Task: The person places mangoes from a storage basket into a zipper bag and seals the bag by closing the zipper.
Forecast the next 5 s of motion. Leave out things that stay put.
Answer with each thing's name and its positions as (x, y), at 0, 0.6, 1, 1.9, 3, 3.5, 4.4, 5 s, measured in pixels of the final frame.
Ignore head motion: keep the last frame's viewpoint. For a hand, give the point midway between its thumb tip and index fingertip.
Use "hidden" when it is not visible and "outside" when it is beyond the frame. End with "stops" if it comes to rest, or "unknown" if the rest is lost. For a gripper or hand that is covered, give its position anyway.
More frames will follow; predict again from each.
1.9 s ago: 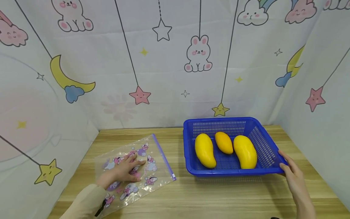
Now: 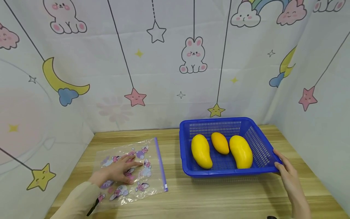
left hand: (136, 171) (136, 172) (136, 172) (136, 172) (140, 170) (143, 168) (157, 160) (159, 162)

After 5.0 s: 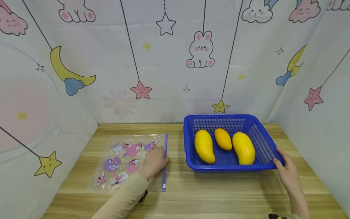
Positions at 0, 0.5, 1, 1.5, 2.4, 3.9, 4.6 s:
clear zipper bag with purple zipper and cartoon print: (132, 161) (133, 161) (133, 161) (133, 160) (137, 159) (148, 158) (152, 158)
left hand: (162, 155) (161, 155) (160, 153) (158, 151) (157, 146) (158, 139) (159, 136)
right hand: (272, 151) (268, 147) (253, 142) (233, 139) (208, 135) (169, 134) (167, 132)

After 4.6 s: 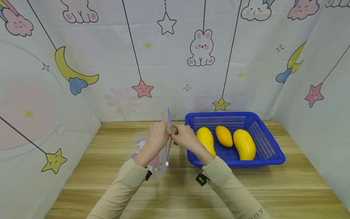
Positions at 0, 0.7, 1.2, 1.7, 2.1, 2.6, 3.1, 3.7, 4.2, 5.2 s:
clear zipper bag with purple zipper and cartoon print: (154, 155) (156, 151) (157, 146) (159, 145) (159, 144) (160, 146) (159, 148) (159, 150) stops
left hand: (161, 133) (159, 127) (153, 121) (147, 117) (143, 119) (149, 120) (158, 123) (160, 125) stops
right hand: (169, 129) (174, 126) (181, 128) (188, 131) (191, 133) (189, 133) (185, 132) (186, 131) (191, 130) (195, 130)

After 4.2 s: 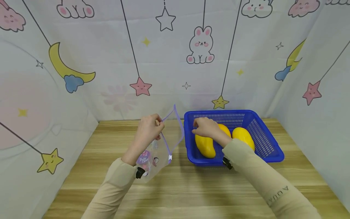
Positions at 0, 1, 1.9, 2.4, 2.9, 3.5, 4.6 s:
large yellow mango: (205, 142) (205, 142) (206, 141) (206, 140) (207, 137) (202, 131) (194, 126)
right hand: (190, 129) (195, 129) (195, 133) (195, 132) (196, 126) (194, 119) (189, 113)

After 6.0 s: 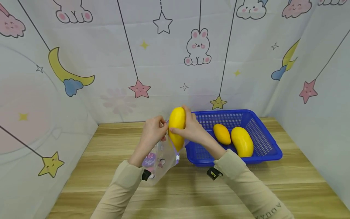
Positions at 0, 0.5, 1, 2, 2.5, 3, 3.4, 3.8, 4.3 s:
large yellow mango: (177, 129) (175, 133) (165, 149) (159, 150) stops
left hand: (165, 126) (164, 125) (164, 125) (159, 122) stops
right hand: (174, 116) (173, 118) (174, 122) (188, 118) (198, 117) (203, 118) (207, 119) (209, 124) (211, 126)

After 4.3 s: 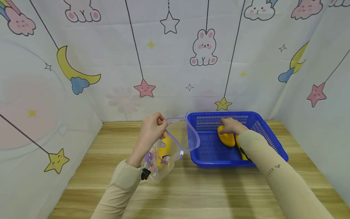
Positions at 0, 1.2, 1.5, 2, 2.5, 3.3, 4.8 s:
small orange-yellow mango: (226, 136) (227, 136) (227, 137) (227, 136) (225, 135) (219, 133) (195, 134)
right hand: (216, 127) (216, 131) (217, 132) (217, 132) (214, 131) (210, 126) (189, 124)

